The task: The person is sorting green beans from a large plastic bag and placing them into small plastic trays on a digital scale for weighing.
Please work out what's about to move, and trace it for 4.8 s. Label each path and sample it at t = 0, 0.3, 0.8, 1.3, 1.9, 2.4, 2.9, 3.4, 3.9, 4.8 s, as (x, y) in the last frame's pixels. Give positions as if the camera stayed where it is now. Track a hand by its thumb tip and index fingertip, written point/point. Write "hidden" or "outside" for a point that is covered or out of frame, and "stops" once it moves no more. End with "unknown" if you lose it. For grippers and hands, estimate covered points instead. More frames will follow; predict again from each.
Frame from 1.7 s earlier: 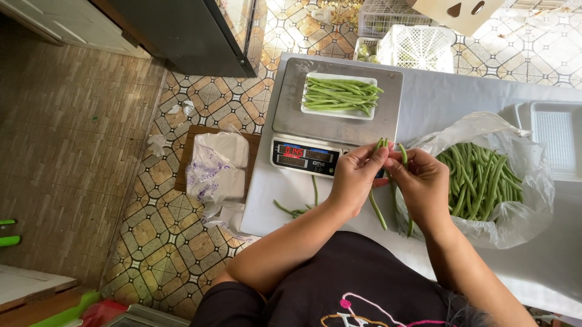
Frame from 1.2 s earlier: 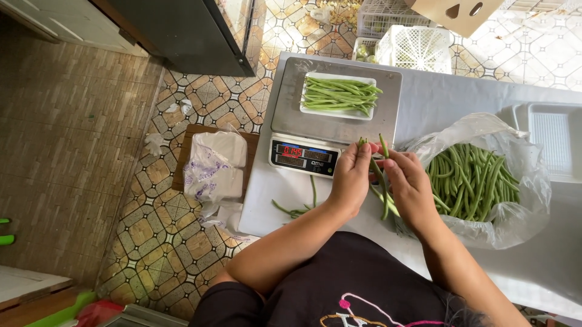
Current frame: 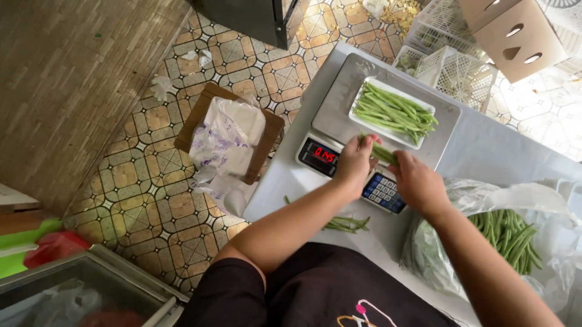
small bunch of green beans: (382, 153) (397, 99) (387, 101) (393, 100) hidden hidden hidden hidden hidden hidden
left hand: (367, 139)/(374, 140) (381, 93)/(385, 80) (378, 93)/(379, 93) (380, 85)/(383, 84) (376, 61)/(370, 52) (259, 140)/(261, 137) (284, 152)/(285, 148) (335, 177)/(338, 172) (466, 266)/(474, 272) (492, 243)/(496, 241)
right hand: (389, 166)/(394, 157) (408, 112)/(416, 108) (395, 111)/(400, 105) (407, 111)/(406, 105) (449, 106)/(461, 81) (565, 237)/(549, 229) (522, 257)/(514, 248) (440, 205)/(454, 211) (437, 217)/(452, 221) (581, 278)/outside

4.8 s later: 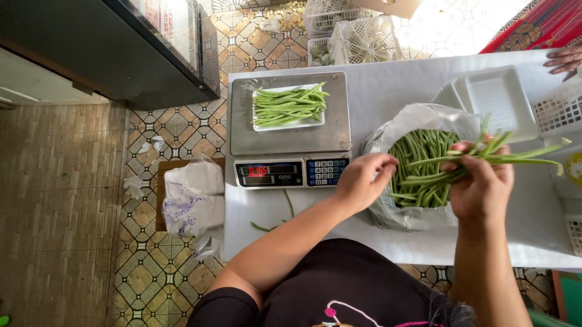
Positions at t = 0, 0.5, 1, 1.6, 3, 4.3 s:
handful of long green beans: (482, 160) (386, 169) (386, 175) (373, 185) (351, 191) (300, 129)
left hand: (392, 170)/(396, 166) (381, 156)/(378, 151) (364, 154)/(367, 155) (366, 168)/(363, 159) (348, 167)/(349, 163) (270, 132)/(267, 129)
right hand: (466, 158)/(482, 143) (387, 160)/(383, 152) (388, 159)/(382, 156) (362, 172)/(362, 173) (354, 173)/(348, 178) (313, 142)/(317, 137)

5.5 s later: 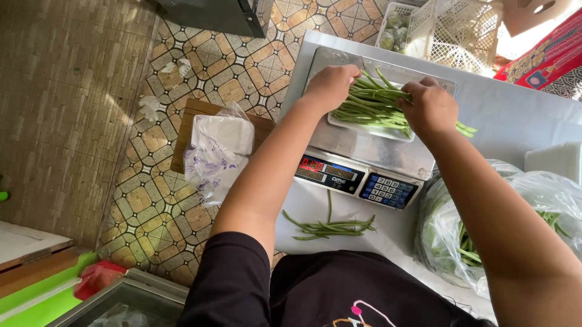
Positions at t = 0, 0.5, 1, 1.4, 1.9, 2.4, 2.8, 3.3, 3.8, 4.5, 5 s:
handful of long green beans: (391, 95) (387, 95) (423, 83) (489, 105) (472, 115) (440, 124) (406, 148) (359, 192) (322, 179) (257, 172) (306, 181)
left hand: (349, 79)/(356, 76) (341, 79)/(351, 82) (352, 68)/(374, 58) (390, 67)/(397, 63) (369, 79)/(374, 88) (404, 59)/(409, 64) (404, 137)/(415, 136) (350, 181)/(356, 179) (306, 169)/(314, 167) (241, 166)/(248, 161) (299, 170)/(306, 166)
right hand: (400, 101)/(403, 92) (392, 100)/(397, 89) (418, 92)/(419, 88) (467, 108)/(463, 106) (451, 117)/(448, 114) (440, 128)/(431, 116) (397, 140)/(393, 129) (357, 193)/(360, 172) (385, 122)/(382, 115) (379, 111)/(372, 109) (380, 125)/(377, 117)

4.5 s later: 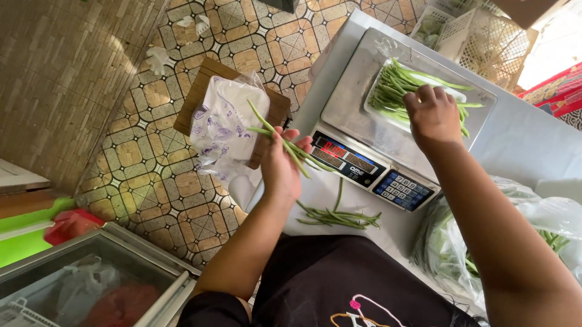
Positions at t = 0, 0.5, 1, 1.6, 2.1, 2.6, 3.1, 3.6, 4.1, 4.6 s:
handful of long green beans: (286, 144) (337, 163) (386, 191) (350, 190) (341, 182) (365, 187) (409, 170) (443, 89) (428, 84) (437, 77)
left hand: (271, 134)/(278, 131) (333, 150)/(340, 148) (392, 192)/(391, 182) (351, 177)/(356, 169) (343, 170)/(347, 163) (367, 171)/(373, 166) (406, 146)/(404, 137) (436, 77)/(428, 75) (409, 77)/(409, 81) (411, 59)/(435, 60)
right hand: (419, 108)/(413, 105) (425, 120)/(425, 112) (382, 214)/(388, 208) (444, 118)/(448, 120) (442, 91)/(443, 85) (443, 94)/(435, 89) (426, 150)/(423, 146) (447, 98)/(452, 91) (442, 91)/(441, 89) (455, 87)/(446, 76)

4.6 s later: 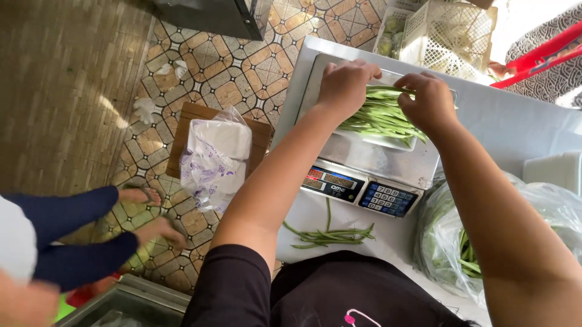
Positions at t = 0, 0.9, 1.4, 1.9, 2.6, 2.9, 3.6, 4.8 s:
handful of green beans: hidden hidden hidden (480, 224) (559, 300) outside (449, 243) (550, 253)
left hand: (356, 79)/(379, 75) (453, 224)/(478, 216) (468, 227)/(498, 207) (464, 230)/(493, 208) (468, 243)/(489, 217) (489, 266)/(496, 251) (447, 245)/(439, 233) (414, 242)/(415, 235)
right hand: (405, 96)/(395, 86) (506, 264)/(511, 248) (453, 222)/(475, 219) (461, 238)/(479, 221) (569, 326)/(555, 320) (578, 309)/(558, 288) (437, 246)/(428, 246) (545, 279)/(542, 272)

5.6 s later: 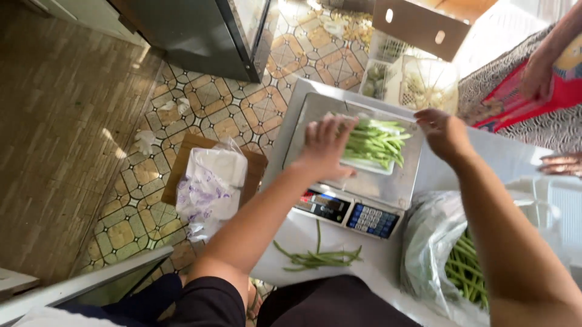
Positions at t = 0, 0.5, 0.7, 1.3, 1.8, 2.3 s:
left hand: (352, 175)/(355, 119) (349, 175)/(373, 116) (348, 175)/(374, 118) (351, 172)/(364, 121) (353, 172)/(370, 113) (344, 100)/(336, 72)
right hand: (420, 123)/(414, 117) (387, 121)/(375, 117) (383, 123)/(377, 122) (382, 129)/(373, 133) (395, 124)/(376, 123) (409, 112)/(391, 106)

